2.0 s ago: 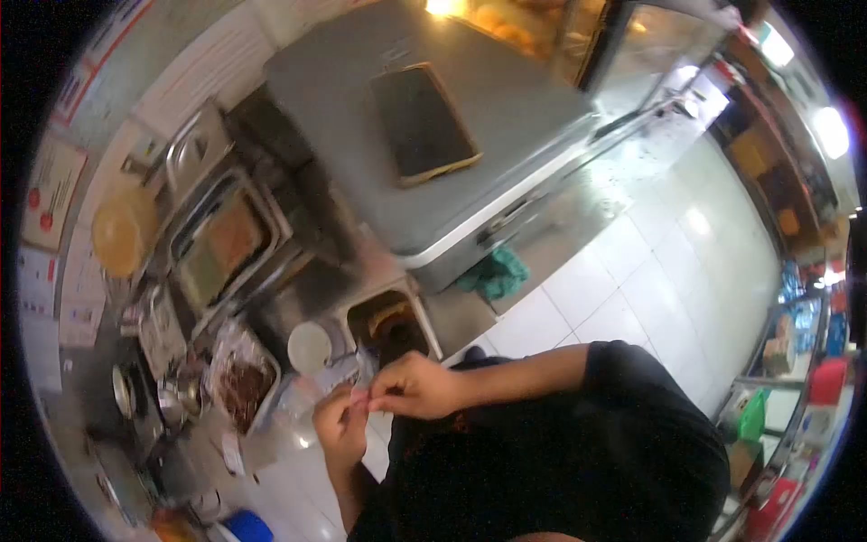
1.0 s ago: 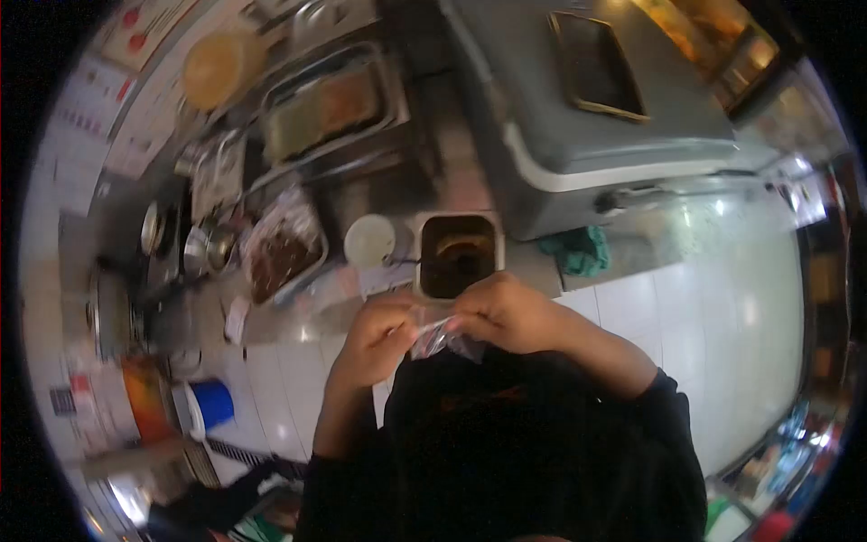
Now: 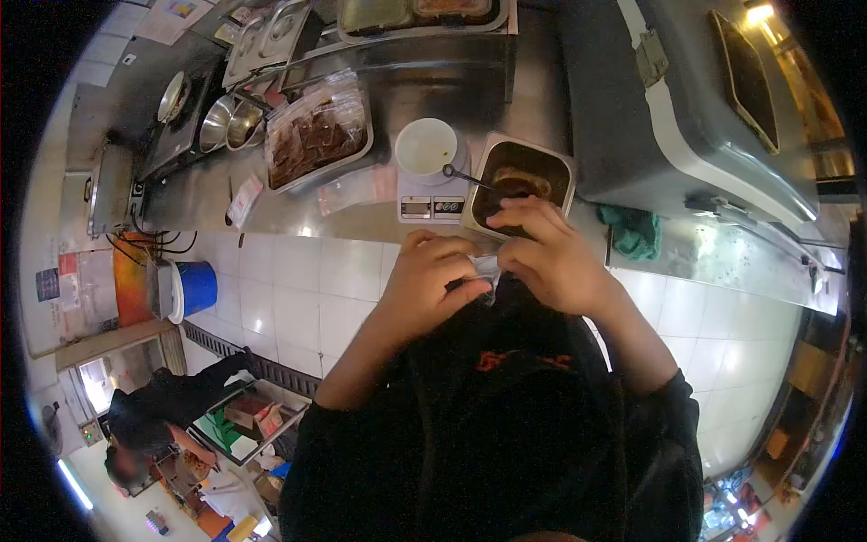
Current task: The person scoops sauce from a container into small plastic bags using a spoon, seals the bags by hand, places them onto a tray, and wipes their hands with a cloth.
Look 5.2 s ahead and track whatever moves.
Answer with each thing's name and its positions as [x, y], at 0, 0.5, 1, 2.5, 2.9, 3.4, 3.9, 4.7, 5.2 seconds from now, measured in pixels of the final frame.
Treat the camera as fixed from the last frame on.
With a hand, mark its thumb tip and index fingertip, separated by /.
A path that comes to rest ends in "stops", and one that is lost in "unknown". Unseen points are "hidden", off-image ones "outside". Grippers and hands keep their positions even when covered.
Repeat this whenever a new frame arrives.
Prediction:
small clear zip bag: [485, 270] [468, 242] [493, 209] [502, 257] [504, 258] [501, 260] [504, 258] [503, 259] [504, 268]
black long-handled spoon: [481, 184] [459, 174] [539, 218] [538, 231] hidden hidden hidden hidden [529, 232]
square steel sauce container: [522, 186] [522, 186] [522, 186] [516, 211] [516, 206] [519, 212] [519, 206] stops
left hand: [484, 296]/[468, 278] [464, 234]/[453, 229] [490, 193]/[482, 205] [497, 264]/[480, 251] [498, 265]/[480, 251] [497, 270]/[478, 255] [498, 270]/[480, 251] [500, 276]/[487, 253] [502, 280]/[485, 260]
right hand: [514, 265]/[508, 255] [467, 188]/[462, 170] [550, 233]/[550, 223] [565, 258]/[555, 241] [558, 270]/[546, 256] [568, 256]/[562, 242] [553, 286]/[539, 270] [549, 271]/[545, 256] [565, 231]/[558, 227]

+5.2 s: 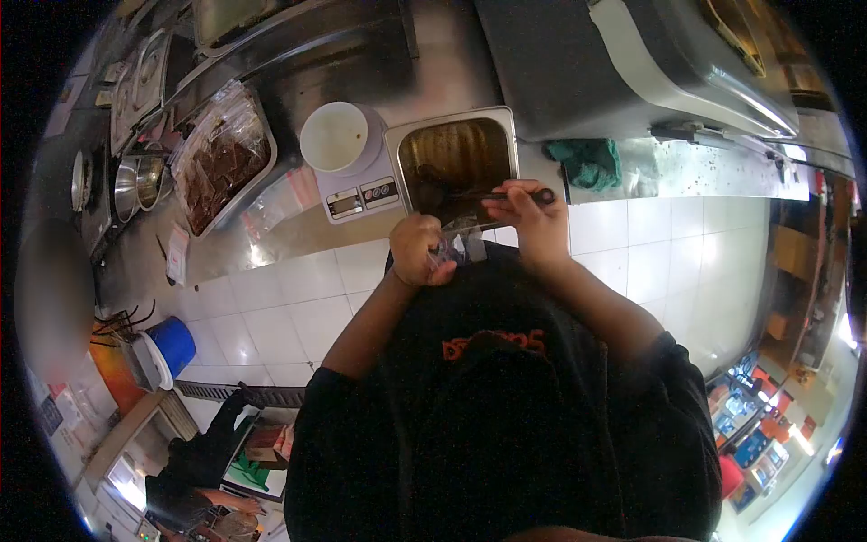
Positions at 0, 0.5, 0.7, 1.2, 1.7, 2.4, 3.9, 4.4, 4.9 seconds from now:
small clear zip bag: [458, 247] [462, 227] [450, 218] [394, 225] [420, 190] [434, 169] [361, 229] [356, 223] [407, 158]
black long-handled spoon: [474, 195] [500, 164] [505, 158] [511, 154] [535, 153] [533, 213] [472, 188] [489, 165] [537, 133]
square steel sauce container: [454, 168] [447, 150] stops
left hand: [459, 262]/[434, 243] [450, 238]/[432, 219] [448, 242]/[428, 219] [410, 257]/[372, 236] [455, 203]/[396, 164] [477, 182]/[407, 144] [389, 227]/[341, 217] [385, 220]/[337, 212] [446, 169]/[368, 126]
right hand: [516, 187]/[507, 184] [554, 165]/[545, 162] [559, 160]/[550, 157] [566, 161]/[559, 155] [605, 172]/[599, 162] [611, 262]/[607, 264] [478, 195]/[476, 191] [542, 152]/[534, 148] [633, 160]/[628, 143]

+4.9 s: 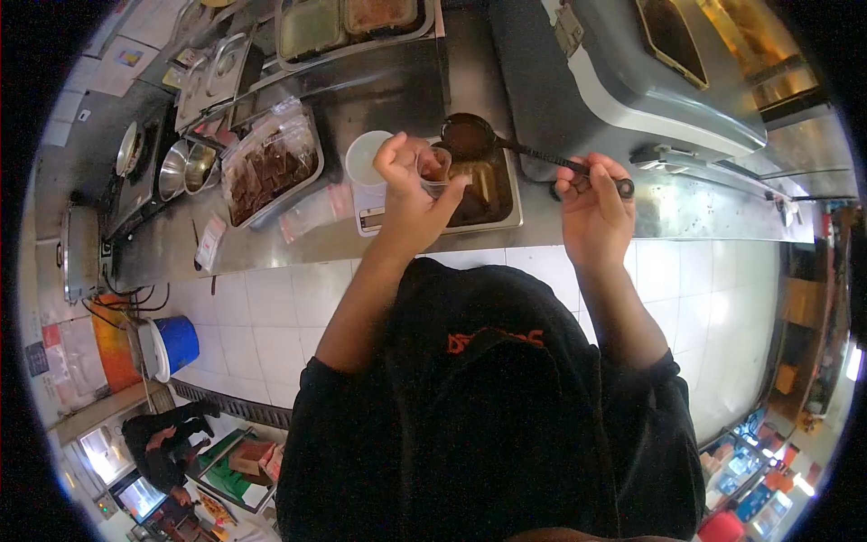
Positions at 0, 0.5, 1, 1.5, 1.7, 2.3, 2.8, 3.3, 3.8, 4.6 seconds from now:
small clear zip bag: [433, 165] [443, 153] [447, 163] [404, 205] [392, 213] [411, 284] [287, 437] [261, 471] [258, 463] [272, 469]
black long-handled spoon: [528, 152] [526, 167] [530, 151] [536, 181] [500, 201] hidden hidden hidden hidden hidden
left hand: [461, 179]/[409, 136] [480, 162]/[405, 110] [483, 167]/[408, 114] [431, 200]/[377, 169] [416, 210]/[362, 173] [414, 308]/[398, 238] [297, 452]/[276, 402] [268, 478]/[269, 466] [269, 468]/[259, 457] [260, 478]/[263, 475]
right hand: [602, 171]/[597, 157] [603, 207]/[593, 200] [619, 178]/[613, 161] [578, 192]/[575, 185] [523, 221]/[519, 196] [441, 279]/[426, 269] [291, 435]/[280, 433] [260, 475]/[258, 469] [249, 464]/[252, 456] [266, 460]/[269, 454]

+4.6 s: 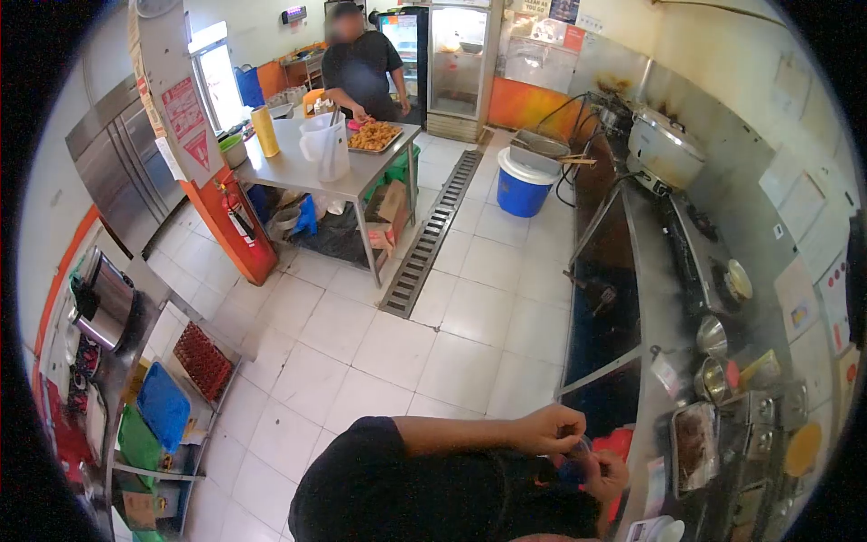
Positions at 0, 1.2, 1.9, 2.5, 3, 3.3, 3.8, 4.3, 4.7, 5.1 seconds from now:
small clear zip bag: [576, 461] hidden [689, 445] [709, 422] hidden hidden hidden hidden hidden hidden
left hand: [575, 441]/[570, 440] [598, 471]/[600, 466] [698, 428]/[696, 429] [710, 420]/[714, 408] [651, 481]/[664, 487] [647, 483]/[664, 484] [648, 486]/[660, 495] [649, 492]/[662, 501] [657, 489]/[669, 491] [678, 486]/[681, 483]
right hand: [586, 456]/[587, 460] [597, 470]/[601, 472] outside outside [554, 522]/[558, 518] [580, 523]/[570, 525] [592, 519]/[572, 524] outside outside [567, 540]/outside

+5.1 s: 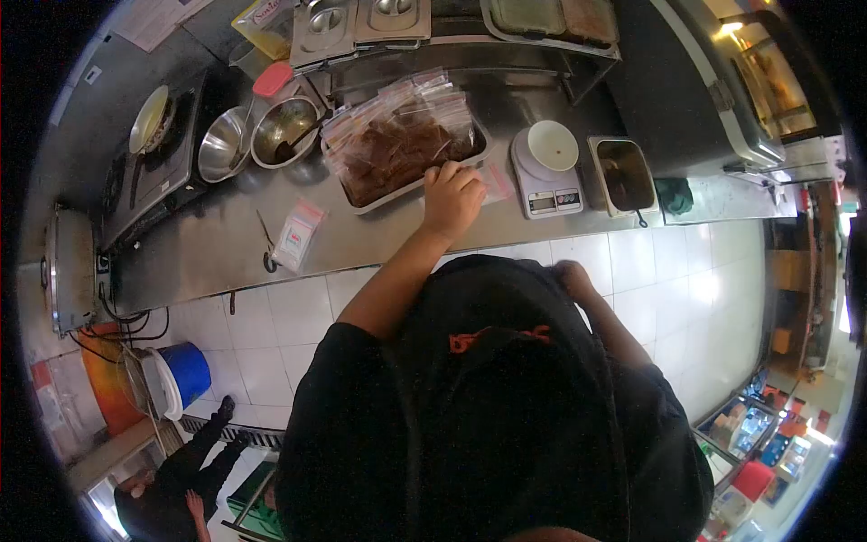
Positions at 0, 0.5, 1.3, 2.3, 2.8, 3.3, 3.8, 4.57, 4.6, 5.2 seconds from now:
small clear zip bag: hidden [484, 207] [424, 258] [383, 270] [368, 271] [336, 283] [349, 274] [361, 290] [360, 304] [505, 217]
stack of empty zip bags: [484, 184] [481, 190] [450, 246] [414, 263] [404, 264] [409, 230] [458, 205] [468, 196] [468, 196] [476, 189]
left hand: [484, 190]/[481, 190] [495, 230]/[461, 228] [414, 287]/[407, 282] [383, 308]/[374, 307] [365, 300]/[366, 295] [344, 297]/[339, 296] [353, 293]/[355, 289] [365, 298]/[352, 292] [358, 299]/[343, 294] [497, 227]/[492, 236]
right hand: [552, 278]/[554, 275] [494, 202]/[485, 194] [437, 248]/[426, 238] [395, 262]/[408, 255] [384, 253]/[386, 249] [405, 218]/[400, 211] [469, 188]/[464, 183] [410, 282]/[421, 280] [407, 285]/[417, 282] [511, 246]/[515, 243]

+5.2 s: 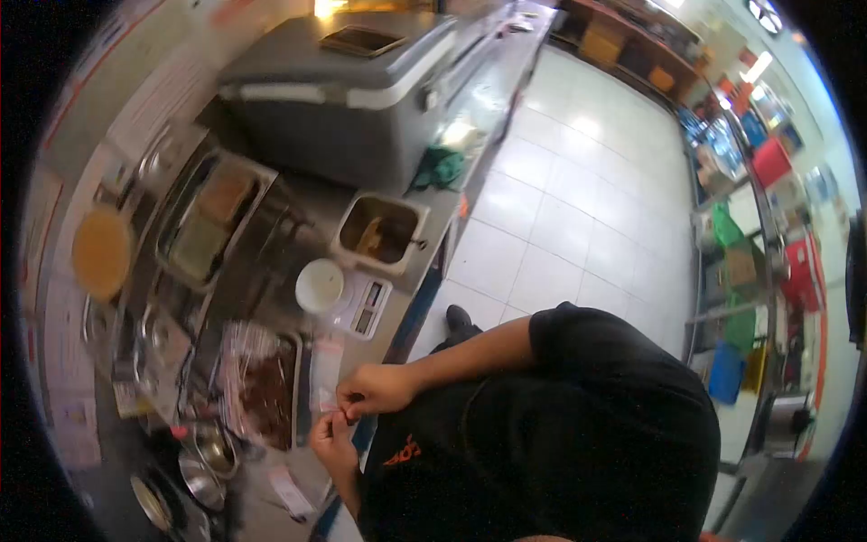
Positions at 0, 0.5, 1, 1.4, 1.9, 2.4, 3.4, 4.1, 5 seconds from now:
small clear zip bag: [333, 402] [364, 296] [384, 265] [389, 216] [398, 222] [391, 225] [421, 227] [403, 269] [382, 253]
left hand: [339, 411]/[345, 417] [361, 304]/[356, 315] [369, 279]/[366, 277] [397, 225]/[342, 198] [394, 216]/[343, 186] [397, 231]/[371, 220] [426, 240]/[417, 239] [398, 269]/[396, 279] [355, 262]/[362, 262]
right hand: [354, 416]/[356, 410] [383, 298]/[381, 281] [407, 241]/[405, 241] [402, 205]/[412, 218] [417, 213]/[412, 217] [415, 224]/[401, 219] [436, 222]/[428, 210] [441, 238]/[421, 232] [431, 211]/[420, 211]

